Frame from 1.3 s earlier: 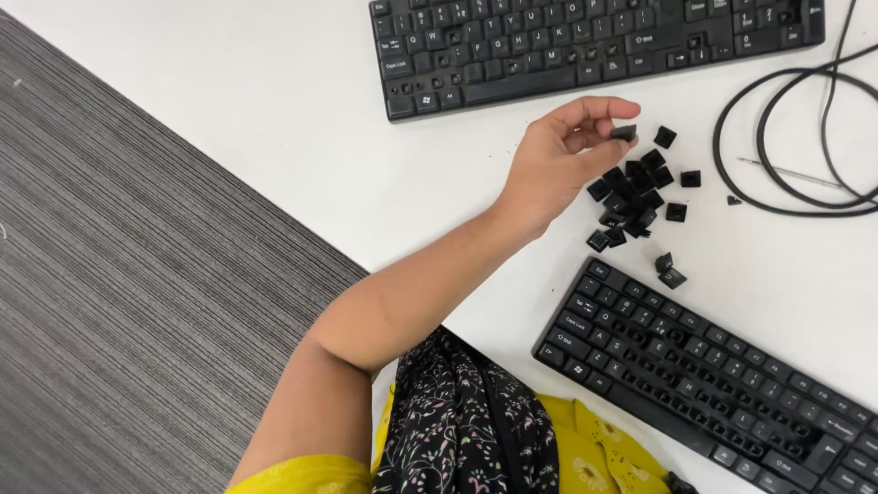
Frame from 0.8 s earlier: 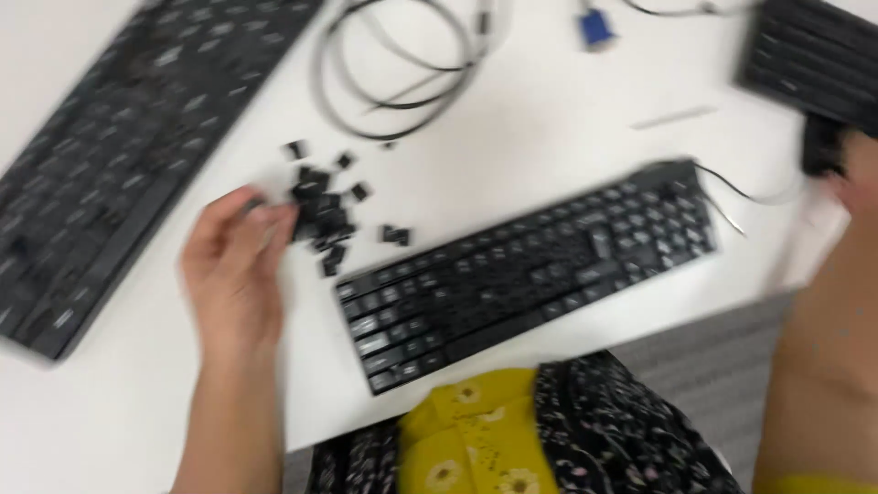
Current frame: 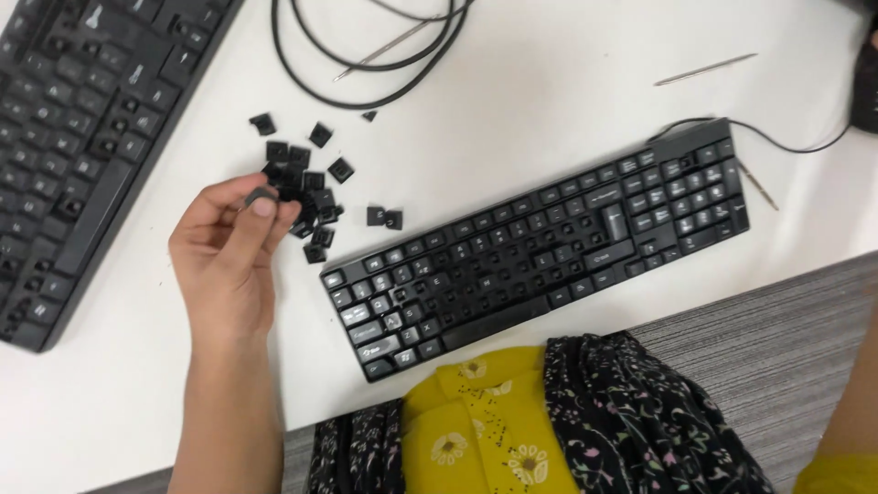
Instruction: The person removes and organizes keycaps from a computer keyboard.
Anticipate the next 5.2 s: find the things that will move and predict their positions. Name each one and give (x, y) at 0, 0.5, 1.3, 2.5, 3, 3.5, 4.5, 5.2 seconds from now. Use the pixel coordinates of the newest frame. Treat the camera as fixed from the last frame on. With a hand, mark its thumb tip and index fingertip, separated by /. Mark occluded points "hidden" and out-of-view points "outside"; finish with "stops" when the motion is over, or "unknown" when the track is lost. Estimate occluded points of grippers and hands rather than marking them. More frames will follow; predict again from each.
black keycap: (261, 198) (324, 202) hidden (310, 227) hidden hidden (419, 299) hidden
black keyboard with many missing letter keys: (540, 247) (540, 247) (551, 221) (546, 250) stops
left hand: (266, 198)/(260, 180) (336, 211)/(324, 188) (368, 232)/(364, 220) (320, 238)/(310, 203) (415, 295)/(431, 265) (421, 300)/(428, 213) (426, 318)/(417, 243) (415, 294)/(421, 233)
right hand: (785, 103)/(813, 56) (637, 252)/(642, 156) (582, 281)/(584, 229) (507, 347)/(451, 262) (458, 308)/(437, 278) (439, 291)/(422, 273) (432, 298)/(426, 280) (436, 284)/(420, 267)

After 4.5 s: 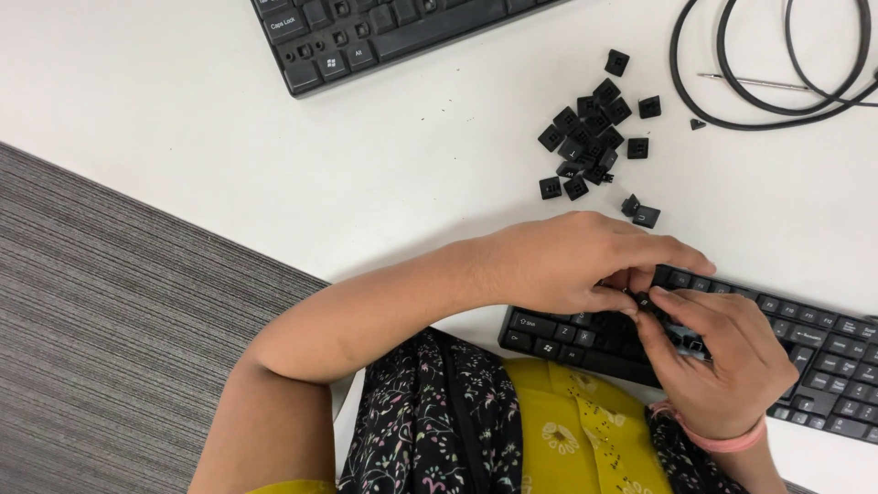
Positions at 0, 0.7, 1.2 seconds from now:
left hand: (635, 322)/(716, 261) (651, 296)/(722, 254) (403, 133)/(400, 129)
right hand: (643, 306)/(667, 291) (702, 309)/(727, 290) outside

